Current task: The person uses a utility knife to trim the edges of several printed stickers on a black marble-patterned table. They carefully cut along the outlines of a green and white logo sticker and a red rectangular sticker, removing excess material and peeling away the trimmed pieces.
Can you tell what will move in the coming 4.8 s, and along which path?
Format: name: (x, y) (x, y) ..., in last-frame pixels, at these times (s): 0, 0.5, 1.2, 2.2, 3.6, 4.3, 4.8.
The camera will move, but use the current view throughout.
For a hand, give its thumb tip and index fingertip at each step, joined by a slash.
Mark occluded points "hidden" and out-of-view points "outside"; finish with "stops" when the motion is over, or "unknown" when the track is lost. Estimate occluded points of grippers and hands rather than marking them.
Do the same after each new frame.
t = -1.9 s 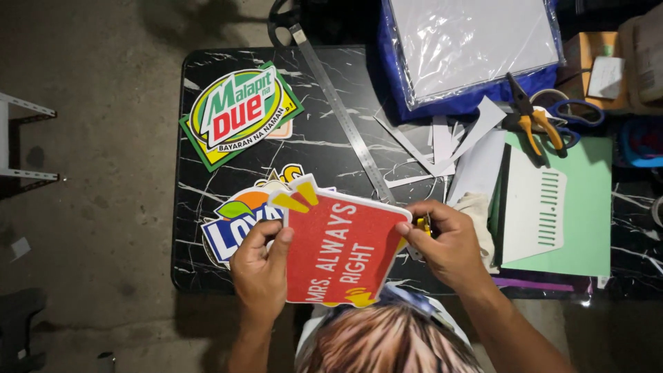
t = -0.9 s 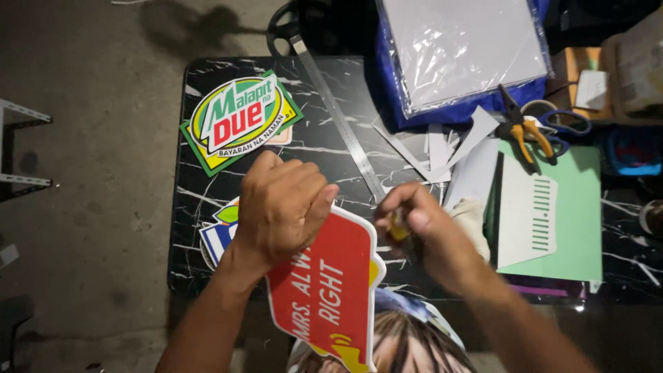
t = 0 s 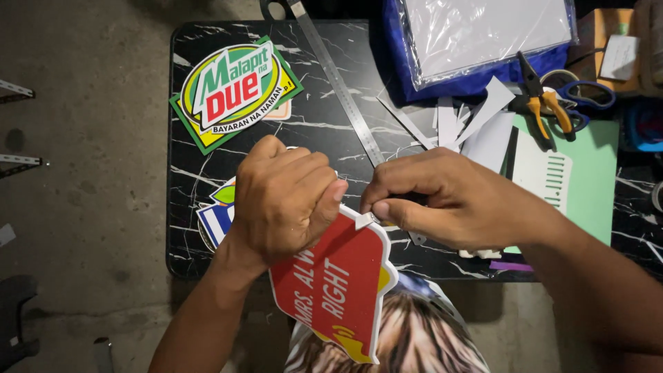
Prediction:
yellow and black utility knife: (399, 205) (402, 206) (400, 208) (398, 209) (394, 214) stops
left hand: (347, 181)/(316, 198) (348, 182)/(317, 198) (339, 175)/(311, 192) (338, 177)/(311, 194) (331, 175)/(303, 199) stops
right hand: (379, 211)/(379, 217) (392, 217)/(376, 217) (387, 211)/(379, 214) (383, 216)/(379, 218) stops

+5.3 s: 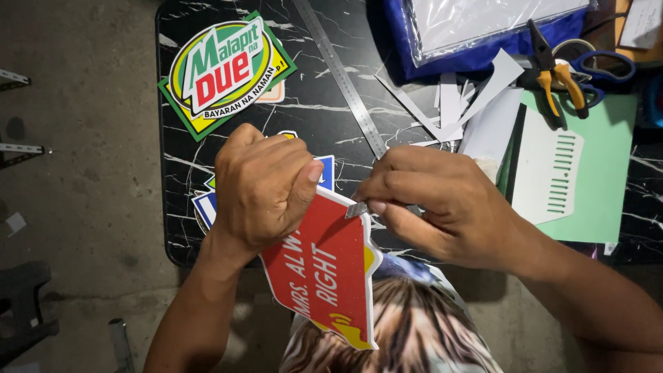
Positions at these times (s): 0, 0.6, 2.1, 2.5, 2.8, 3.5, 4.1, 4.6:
red "Mrs. Always Right" sticker sign: (318, 259) (319, 258) (317, 260) (317, 260) (317, 259) (316, 257) (310, 257) (312, 225)
yellow and black utility knife: (394, 206) (369, 211) (370, 209) (369, 212) (368, 219) (382, 217) (415, 171) (454, 170)
left hand: (322, 159)/(293, 185) (319, 159)/(292, 186) (313, 158)/(287, 188) (313, 158)/(287, 188) (311, 158)/(286, 186) (314, 155)/(288, 185) (320, 156)/(290, 183) (304, 184)/(268, 169)
right hand: (382, 207)/(366, 198) (386, 214)/(368, 199) (377, 206)/(363, 198) (375, 211)/(363, 199) (376, 219)/(363, 204) (390, 212)/(371, 196) (380, 168)/(384, 146) (446, 175)/(452, 135)

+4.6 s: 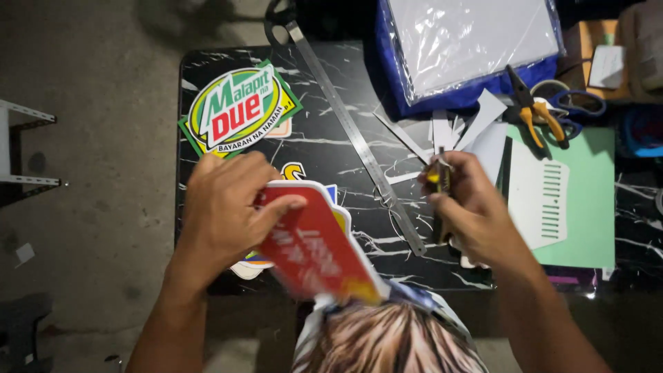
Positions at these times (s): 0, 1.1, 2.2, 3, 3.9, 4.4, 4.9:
red "Mrs. Always Right" sticker sign: (313, 242) (399, 267) (404, 245) stops
yellow and black utility knife: (440, 195) (463, 321) (458, 321) (455, 322) (458, 324) (455, 326) (469, 328)
left hand: (306, 206)/(274, 193) (366, 303)/(363, 278) (370, 321)/(374, 278) (371, 323)/(373, 280) (369, 328)/(374, 282) (370, 327)/(372, 283) (373, 325)/(371, 289)
right hand: (433, 199)/(437, 164) (428, 305)/(455, 271) (429, 305)/(452, 281) (429, 307)/(450, 284) (431, 309)/(451, 285) (423, 306)/(447, 287) (439, 320)/(457, 293)

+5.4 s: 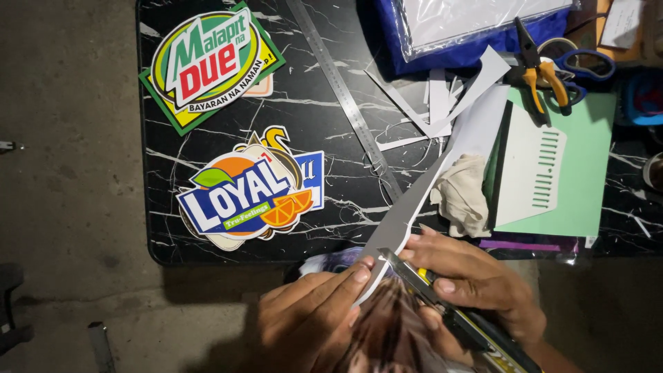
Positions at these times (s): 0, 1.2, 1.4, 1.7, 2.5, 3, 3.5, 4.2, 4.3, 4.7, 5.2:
red "Mrs. Always Right" sticker sign: (398, 225) (392, 235) (380, 258) (399, 240) (395, 229) (390, 234) (389, 235) (394, 230) (394, 230) (392, 230) (398, 231)
yellow and black utility knife: (464, 319) (472, 277) (463, 270) (495, 228) (417, 307) (416, 307) (420, 304) (458, 321) (458, 321) (454, 321) (424, 310)
left hand: (360, 303)/(361, 271) (351, 295)/(352, 268) (355, 299)/(351, 278) (356, 299)/(351, 271) (352, 302)/(358, 276) (351, 306)/(358, 278) (351, 302)/(357, 277) (347, 302)/(359, 274) (349, 302)/(360, 274) (348, 301)/(357, 273) (343, 305)/(356, 274)
right hand: (422, 300)/(443, 275) (433, 267)/(413, 225) (418, 274)/(417, 270) (440, 213)/(463, 188) (413, 318)/(423, 312) (415, 310)/(419, 313) (417, 320)/(416, 306) (422, 304)/(451, 282) (421, 305)/(448, 284) (419, 307)/(441, 283) (422, 327)/(429, 316)

